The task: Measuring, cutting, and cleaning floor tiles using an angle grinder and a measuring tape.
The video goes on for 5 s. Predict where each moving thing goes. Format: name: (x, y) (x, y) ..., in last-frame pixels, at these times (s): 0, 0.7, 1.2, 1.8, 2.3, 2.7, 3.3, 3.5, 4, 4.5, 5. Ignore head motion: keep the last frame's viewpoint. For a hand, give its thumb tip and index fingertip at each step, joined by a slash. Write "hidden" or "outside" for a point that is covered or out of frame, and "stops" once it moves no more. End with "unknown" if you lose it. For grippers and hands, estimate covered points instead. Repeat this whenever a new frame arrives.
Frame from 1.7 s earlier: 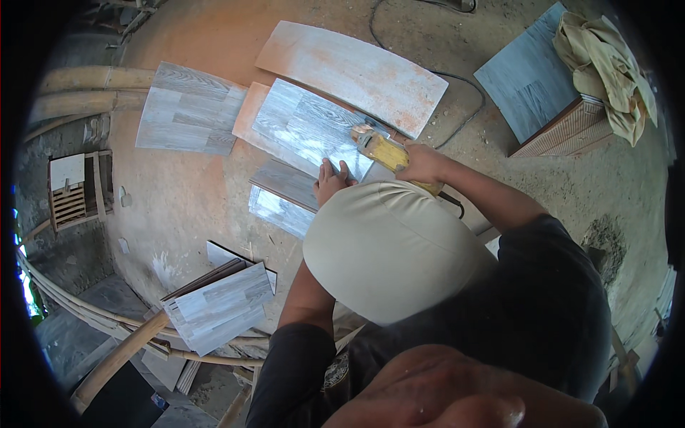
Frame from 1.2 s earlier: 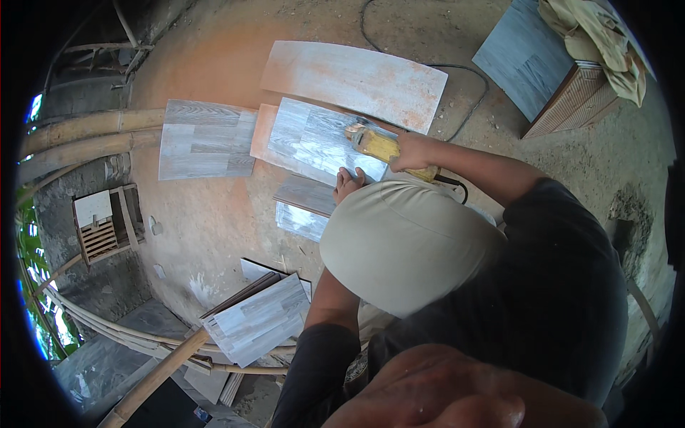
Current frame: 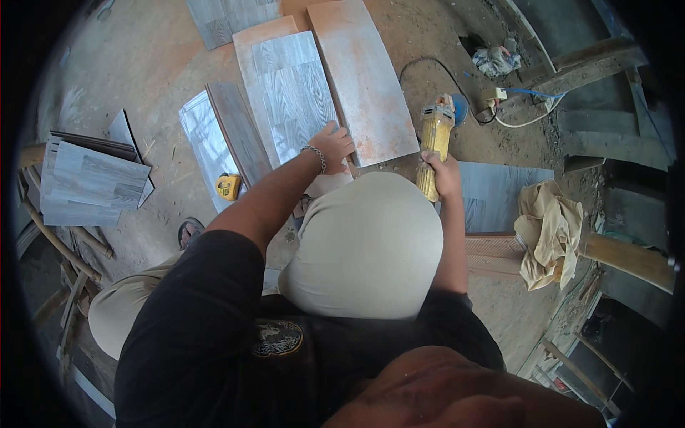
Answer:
yellow angle grinder with blue disc: (437, 139) (435, 127) (427, 130) (409, 134) (401, 131) (403, 103) (390, 93) (384, 96) stops
grey wood-grain cut tile: (294, 98) (270, 82) (292, 52) (297, 87) (301, 87) (298, 95) (298, 95) (298, 95) (297, 92) (300, 98) (301, 100)
left hand: (346, 170)/(345, 151) (291, 122)/(290, 115) (323, 63)/(311, 59) (324, 154)/(323, 143) (342, 156)/(336, 143) (373, 162)/(367, 157) (308, 194)/(297, 193) (299, 169)/(285, 159) (303, 97)/(255, 91) (276, 74)/(265, 40) (293, 64)/(271, 43)
right hand: (427, 153)/(425, 155) (425, 149)/(425, 150) (416, 151)/(415, 152) (402, 157)/(404, 157) (393, 151)/(396, 150) (394, 116)/(383, 117) (382, 118)/(405, 114) (380, 120)/(402, 113) stops

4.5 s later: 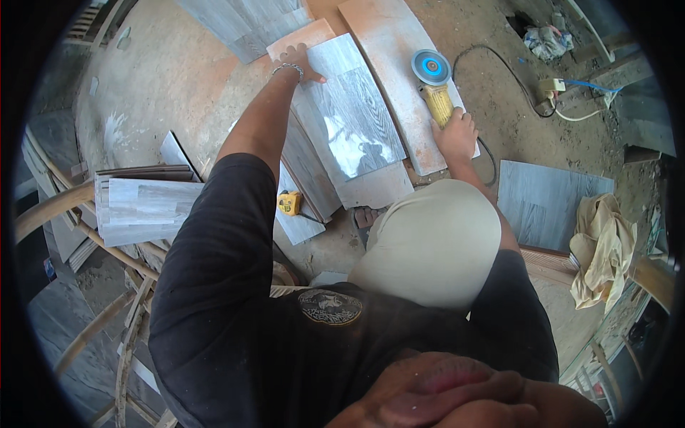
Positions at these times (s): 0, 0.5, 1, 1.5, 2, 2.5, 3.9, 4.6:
yellow angle grinder with blue disc: (437, 100) (435, 98) (436, 98) (434, 96) (440, 90) (424, 113) stops
grey wood-grain cut tile: (351, 105) (352, 107) (358, 140) (348, 133) (163, 147) (148, 213) (151, 200) (164, 209)
left hand: (322, 82)/(302, 48) (337, 70)/(309, 50) (330, 105)/(298, 95) (300, 100)/(291, 103) (115, 134)/(113, 125) (110, 207)/(110, 206) (140, 192)/(115, 193) (141, 195)/(131, 185)
right hand: (436, 124)/(456, 115) (436, 125)/(455, 114) (434, 124)/(454, 114) (436, 123)/(453, 111) (443, 111)/(463, 100) (452, 74)/(479, 66) (408, 150)/(426, 136) (361, 154)/(381, 129)

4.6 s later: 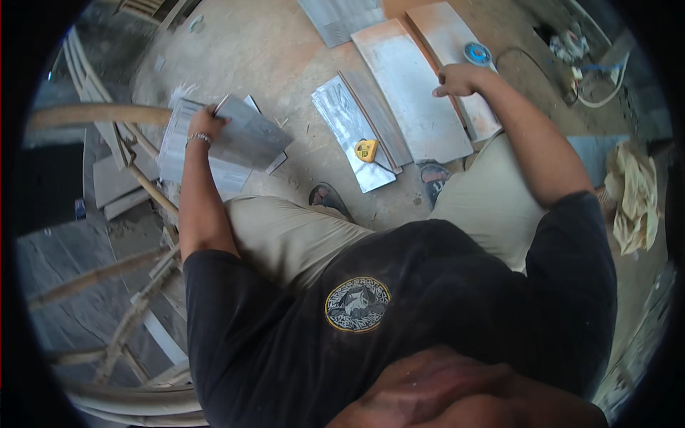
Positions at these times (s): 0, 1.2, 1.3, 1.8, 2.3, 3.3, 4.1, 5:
grey wood-grain cut tile: (246, 135) (434, 101) (435, 101) (443, 97) (441, 99) (441, 102) (443, 102) (435, 99)
left hand: (226, 121)/(217, 111) (306, 98)/(299, 60) (296, 101)/(286, 66) (307, 111)/(302, 86) (317, 118)/(314, 92) (313, 128)/(309, 99) (317, 131)/(307, 107) (312, 119)/(305, 98)
right hand: (437, 97)/(449, 85) (432, 92)/(435, 80) (435, 95)/(441, 81) (454, 99)/(463, 89) (451, 100)/(461, 92) (445, 91)/(457, 93) (450, 97)/(459, 90) (443, 93)/(454, 88)

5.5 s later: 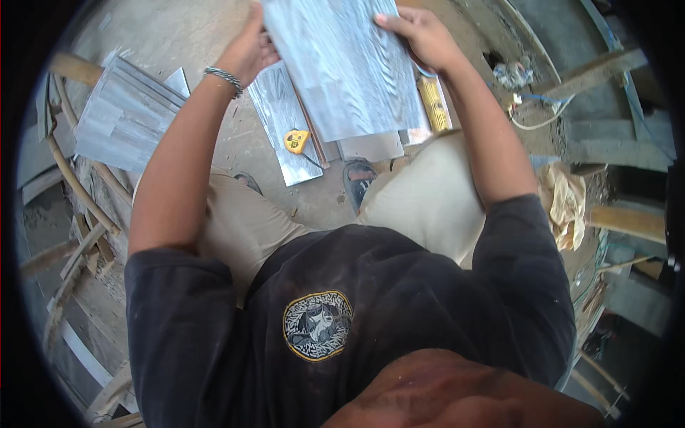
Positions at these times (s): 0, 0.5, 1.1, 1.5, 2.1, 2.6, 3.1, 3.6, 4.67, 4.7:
grey wood-grain cut tile: (340, 51) (293, 68) (293, 64) (298, 60) (294, 17) outside (269, 27) (249, 20) (279, 21) (278, 18)
left hand: (255, 6)/(281, 21) (247, 19)/(257, 36) (250, 25)/(263, 41) (249, 16)/(256, 35) (249, 3)/(248, 31) (255, 3)/(250, 7) outside (112, 8)/outside outside outside
right hand: (375, 23)/(376, 27) (326, 15)/(314, 21) (324, 18)/(312, 25) (327, 15)/(316, 25) (337, 4)/(330, 17) outside (335, 11)/(317, 35) (325, 3)/(314, 28) outside/(330, 25) outside/(334, 24)

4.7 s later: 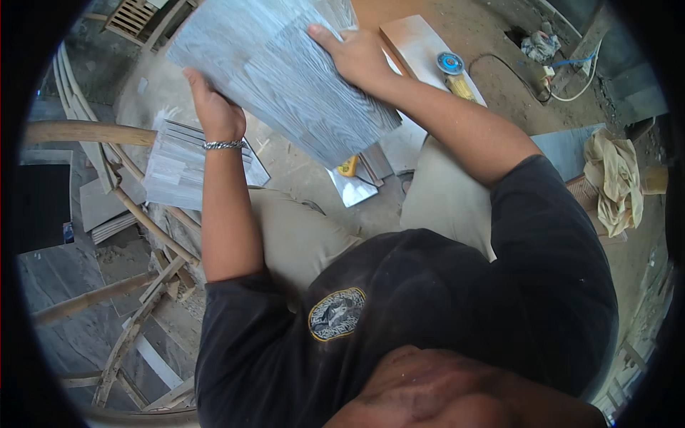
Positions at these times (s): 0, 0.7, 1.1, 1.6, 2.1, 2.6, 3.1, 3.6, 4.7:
grey wood-grain cut tile: (280, 73) (334, 104) (337, 98) (317, 99) (307, 106) (316, 105) (304, 70) (385, 89) (414, 80)
left hand: (185, 69)/(209, 47) (267, 66)/(286, 86) (280, 61)/(281, 86) (262, 67)/(266, 91) (242, 65)/(252, 81) (256, 67)/(268, 88) (290, 76)/(270, 96) (366, 100)/(349, 108) (404, 50)/(399, 24)
right hand: (308, 36)/(333, 59) (335, 45)/(342, 61) (336, 38)/(345, 53) (323, 37)/(322, 54) (314, 36)/(300, 47) (317, 53)/(317, 64) (344, 21)/outside (379, 55)/(391, 41) (425, 50)/(407, 25)

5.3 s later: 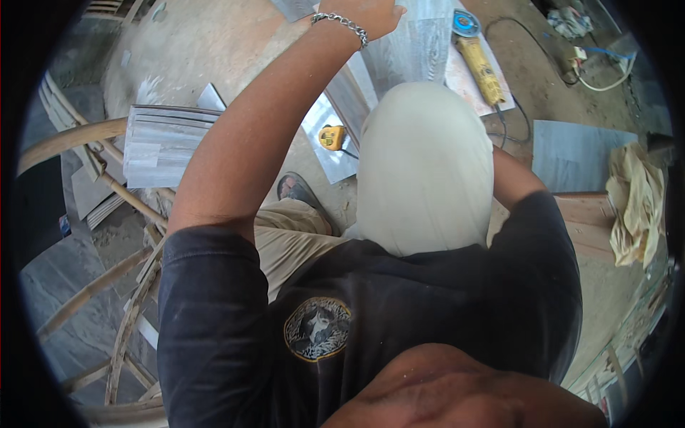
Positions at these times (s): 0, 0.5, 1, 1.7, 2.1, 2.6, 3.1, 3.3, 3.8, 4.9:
grey wood-grain cut tile: (407, 48) (409, 33) (423, 33) (439, 31) (425, 14) (415, 6) (422, 25) (412, 31) (381, 24) (381, 67)
yellow tape measure: (333, 137) hidden hidden (503, 80) (467, 59) (445, 42) (532, 80) (505, 81) (491, 80) (454, 80)
left hand: (401, 5)/outside (406, 9)/outside (399, 10)/outside (426, 43)/(421, 12) (439, 66)/(431, 30) (419, 57)/(410, 24) (389, 28)/(384, 6) (390, 4)/outside outside (348, 1)/outside
right hand: (409, 112)/(412, 109) (373, 122)/(378, 115) (360, 111)/(365, 103) (521, 20)/(475, 31) (425, 83)/(459, 15) (421, 76)/(435, 11) (507, 76)/(506, 67) (492, 80)/(491, 73) (477, 82)/(477, 75) (451, 86)/(451, 83)

